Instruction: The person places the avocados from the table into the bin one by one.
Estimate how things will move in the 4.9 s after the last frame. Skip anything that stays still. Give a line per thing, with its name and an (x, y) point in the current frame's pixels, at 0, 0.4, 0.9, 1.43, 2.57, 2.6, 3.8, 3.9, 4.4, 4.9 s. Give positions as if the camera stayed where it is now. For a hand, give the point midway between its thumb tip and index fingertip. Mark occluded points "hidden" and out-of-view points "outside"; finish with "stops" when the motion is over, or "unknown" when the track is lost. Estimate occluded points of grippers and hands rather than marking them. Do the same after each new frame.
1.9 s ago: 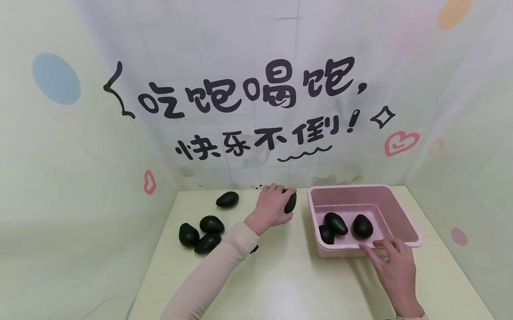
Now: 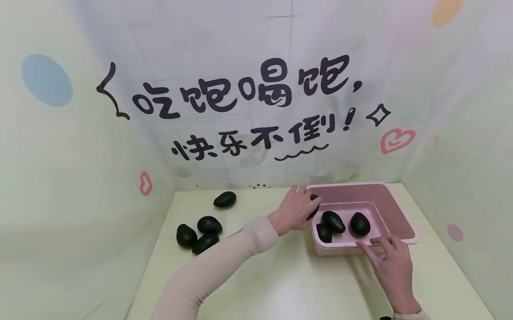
dark green avocado: (310, 206) (319, 206) (328, 205) (339, 206) (341, 213) stops
left hand: (308, 208) (316, 210) (324, 210) (334, 209) (333, 211) (332, 211) (303, 205) (300, 206) (287, 207) (275, 205)

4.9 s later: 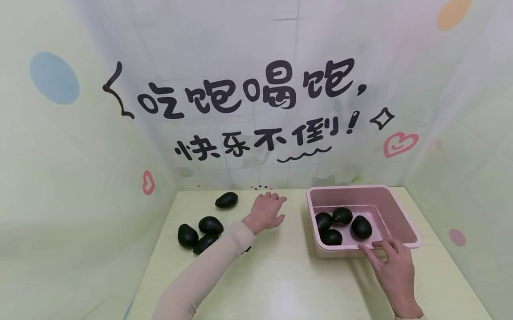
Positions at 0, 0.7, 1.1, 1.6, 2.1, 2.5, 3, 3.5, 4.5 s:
left hand: (277, 206) (263, 199) (257, 199) (245, 199) (232, 198) (227, 198) (221, 200) stops

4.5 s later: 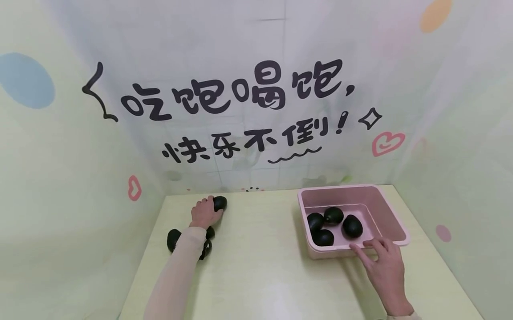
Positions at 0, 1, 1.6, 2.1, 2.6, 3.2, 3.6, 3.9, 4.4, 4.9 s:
dark green avocado: (217, 204) (226, 206) (234, 205) (244, 201) (254, 197) (267, 196) (275, 196) (283, 196) (293, 198) (303, 198)
left hand: (210, 204) (219, 205) (228, 204) (237, 199) (247, 196) (260, 196) (267, 196) (275, 197) (286, 197) (296, 197)

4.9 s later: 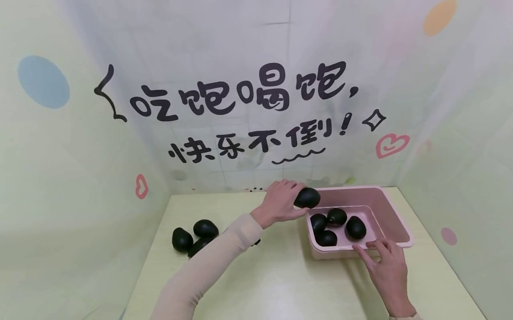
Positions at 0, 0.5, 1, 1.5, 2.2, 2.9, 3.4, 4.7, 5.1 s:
dark green avocado: (306, 198) (317, 198) (321, 201) (327, 207) (333, 233) (343, 234) stops
left hand: (299, 197) (309, 197) (314, 200) (319, 206) (327, 206) (322, 202) (312, 203) (285, 199) (273, 202)

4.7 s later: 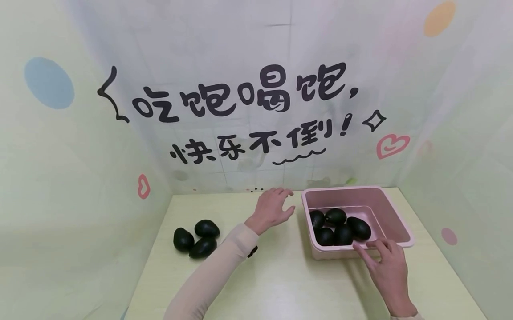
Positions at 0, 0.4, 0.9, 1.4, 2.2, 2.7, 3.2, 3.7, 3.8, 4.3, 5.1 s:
left hand: (286, 200) (274, 202) (264, 207) (256, 209) (237, 216) (224, 218) (210, 221) (204, 223) stops

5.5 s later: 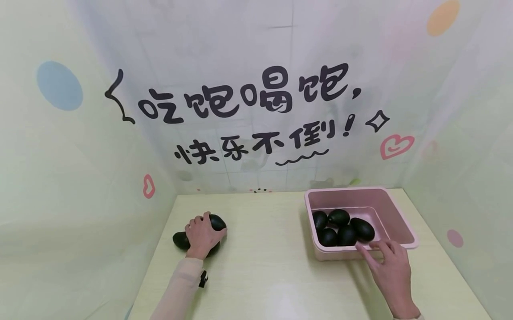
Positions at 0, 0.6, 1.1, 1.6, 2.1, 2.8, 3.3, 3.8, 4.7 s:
dark green avocado: (214, 224) (219, 218) (223, 215) (230, 212) (236, 210) (244, 207) (252, 205) (264, 203) (287, 205)
left hand: (210, 220) (215, 214) (218, 212) (224, 209) (232, 207) (240, 205) (249, 203) (261, 203) (285, 206)

